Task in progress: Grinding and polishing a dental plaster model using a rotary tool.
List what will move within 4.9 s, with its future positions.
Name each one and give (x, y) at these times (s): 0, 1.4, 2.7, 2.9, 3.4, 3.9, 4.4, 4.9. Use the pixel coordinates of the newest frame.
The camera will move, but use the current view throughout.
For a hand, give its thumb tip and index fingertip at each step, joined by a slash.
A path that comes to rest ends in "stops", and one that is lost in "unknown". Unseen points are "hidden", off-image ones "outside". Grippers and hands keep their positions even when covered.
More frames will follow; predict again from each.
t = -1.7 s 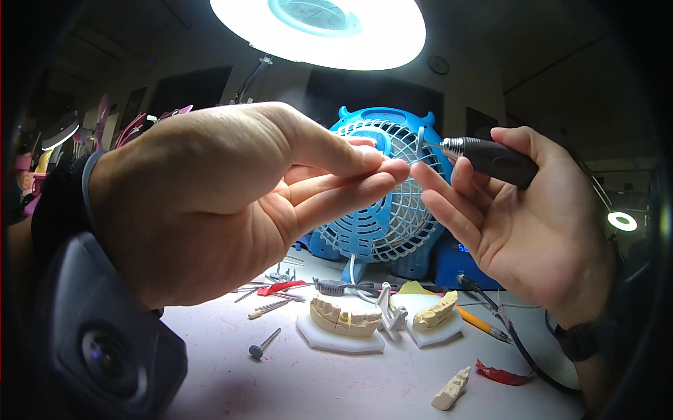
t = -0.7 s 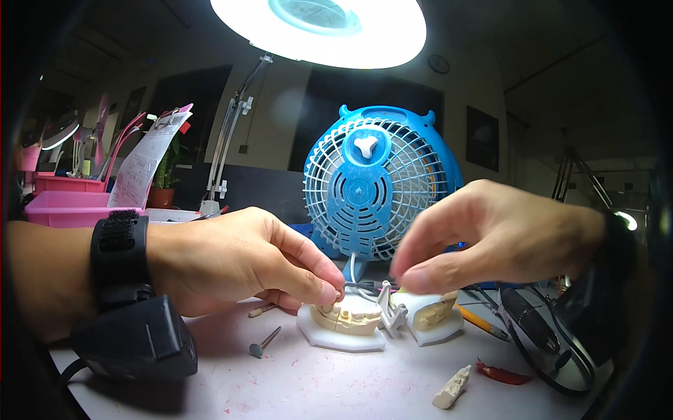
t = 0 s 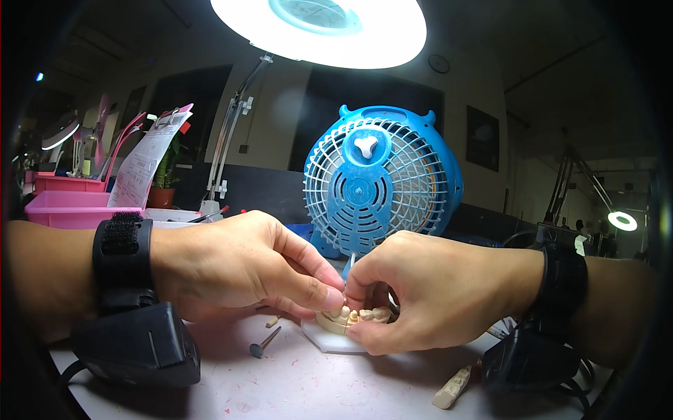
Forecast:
small single-tooth plaster die: (352, 319) (352, 321) (387, 246) (378, 210) (394, 213) (391, 186) (381, 202) (377, 203)
wide plaster teeth segment with metal pins: (373, 316) (381, 371) stops
tiny white dental crown: hidden hidden hidden hidden hidden (360, 189) (370, 198) (369, 202)
left hand: (342, 298)/(341, 297) (331, 298)/(334, 296) (342, 293)/(337, 291) (341, 229)/(337, 229) (379, 201)/(372, 205) (334, 185)/(335, 178) (363, 206)/(348, 191) (366, 198)/(366, 198)
right hand: (355, 339)/(370, 322) (358, 336)/(376, 324) (382, 255)/(387, 255) (369, 222)/(372, 223) (386, 218)/(370, 225) (387, 195)/(379, 211) (386, 204)/(382, 214) (389, 185)/(386, 210)

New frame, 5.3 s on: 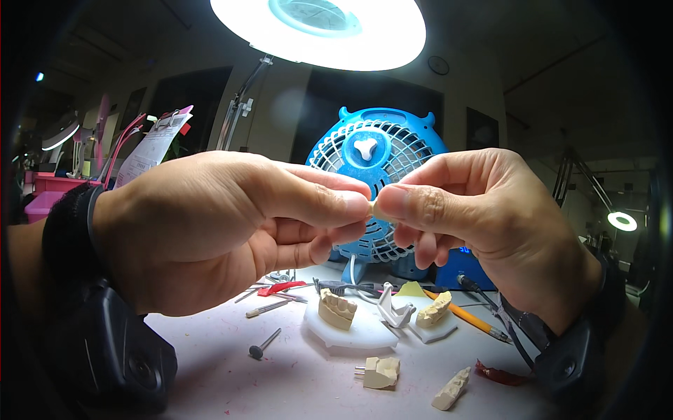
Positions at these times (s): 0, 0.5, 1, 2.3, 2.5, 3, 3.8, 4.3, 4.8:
black rotary handpiece with grinding wheel: (523, 323) (523, 323) (523, 323) (523, 323) (523, 323) (523, 323) (523, 323) (528, 323) (487, 91)
small single-tooth plaster die: (375, 207) (381, 193) (388, 188) (372, 193) (372, 192) (380, 190) hidden hidden hidden
left hand: (363, 198)/(367, 199) (367, 185)/(372, 189) (369, 183)/(366, 176) (367, 179)/(375, 192) (366, 173)/(377, 189) (364, 175)/(376, 189) (414, 160)/(385, 172) (415, 96)/(394, 88) (428, 87)/(411, 82)
right hand: (385, 194)/(384, 210) (390, 182)/(386, 192) (389, 199)/(393, 183) (388, 180)/(397, 195) (383, 177)/(396, 197) (382, 172)/(393, 210) (406, 154)/(383, 168) (510, 327)/(528, 322) (506, 68)/(488, 99)

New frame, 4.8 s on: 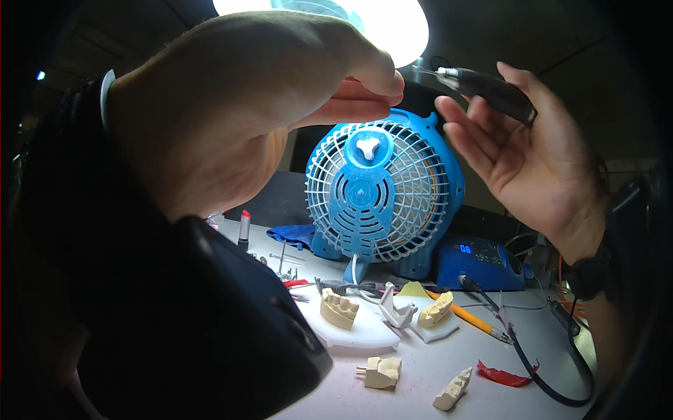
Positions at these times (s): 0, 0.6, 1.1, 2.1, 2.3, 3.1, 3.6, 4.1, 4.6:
left hand: (433, 88)/(416, 82) (411, 79)/(403, 84) (417, 80)/(407, 85) (424, 83)/(410, 84) (437, 77)/(413, 83) (424, 76)/(413, 82) (412, 78)/(396, 76) (403, 73)/(375, 56) (405, 76)/(362, 47)
right hand: (510, 69)/(491, 100) (506, 91)/(467, 101) (509, 87)/(472, 102) (511, 93)/(473, 105) (508, 84)/(470, 95) (514, 92)/(480, 101) (513, 86)/(480, 95) (518, 97)/(477, 105) (520, 91)/(479, 105)

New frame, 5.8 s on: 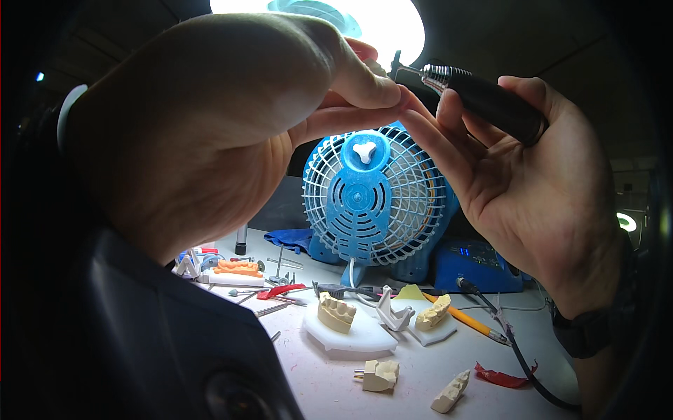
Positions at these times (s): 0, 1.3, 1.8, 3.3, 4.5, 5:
black rotary handpiece with grinding wheel: (491, 103) (520, 115) (524, 117) (539, 126) (542, 136) (537, 141)
small single-tooth plaster die: (376, 69) (397, 151) (402, 156) (412, 150) (410, 145) (407, 151)
left hand: (437, 99)/(357, 54) (355, 138)/(417, 160) (365, 141)/(412, 165) (398, 131)/(388, 164) (409, 118)/(391, 160) (386, 129)/(373, 160)
right hand: (517, 93)/(480, 106) (480, 76)/(430, 114) (431, 98)/(407, 121) (449, 118)/(413, 130) (456, 137)/(425, 151) (452, 144)/(419, 158)

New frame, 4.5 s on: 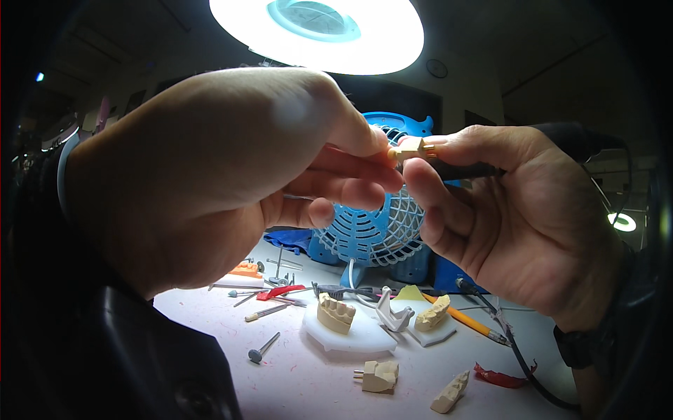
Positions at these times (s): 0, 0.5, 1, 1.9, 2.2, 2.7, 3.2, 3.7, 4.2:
black rotary handpiece with grinding wheel: (542, 139) (536, 144) (528, 147) (514, 164) (496, 173) (480, 191) (457, 173) (457, 178) (465, 166)
small single-tooth plaster die: (410, 149) (407, 155) (405, 165) (406, 189) (402, 212) (315, 340) stops
tiny white dental crown: hidden hidden hidden (390, 173) hidden hidden hidden hidden (393, 158)
left hand: (409, 122)/(391, 162) (386, 132)/(372, 162) (395, 137)/(378, 167) (393, 167)/(383, 182) (377, 180)/(358, 175) (348, 144)/(359, 155) (355, 149)/(380, 158) (355, 152)/(382, 164) (371, 151)/(381, 155)
right hand: (456, 140)/(425, 154) (452, 147)/(418, 160) (448, 150)/(411, 164) (437, 167)/(405, 178) (422, 177)/(396, 182) (401, 198)/(387, 219) (471, 143)/(430, 170) (466, 157)/(432, 174) (468, 143)/(424, 160)

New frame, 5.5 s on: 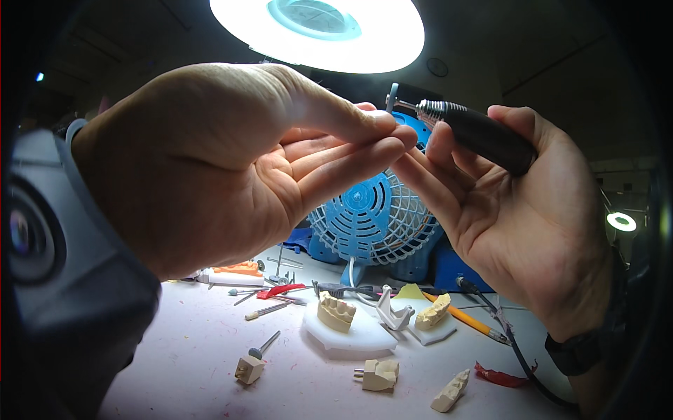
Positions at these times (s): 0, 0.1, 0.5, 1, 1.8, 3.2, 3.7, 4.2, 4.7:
black rotary handpiece with grinding wheel: (480, 133) (481, 131) (482, 124) (492, 111) (489, 102) (487, 76) (485, 67) (488, 79) (486, 86)
tiny white dental crown: (394, 119) (394, 116) (392, 108) (390, 93) (392, 84) hidden hidden hidden (374, 84)
left hand: (367, 110)/(344, 116) (377, 103)/(358, 110) (384, 89)/(361, 100) (363, 77)/(345, 96) (349, 71)/(338, 90) (362, 53)/(343, 71) (356, 56)/(341, 88) (352, 56)/(341, 91) (337, 68)/(337, 97)
right hand: (499, 116)/(446, 136) (495, 115)/(441, 137) (489, 100)/(447, 117) (510, 98)/(467, 117) (511, 83)/(465, 100) (509, 38)/(438, 86) (514, 35)/(450, 81) (502, 43)/(462, 85) (501, 50)/(450, 93)

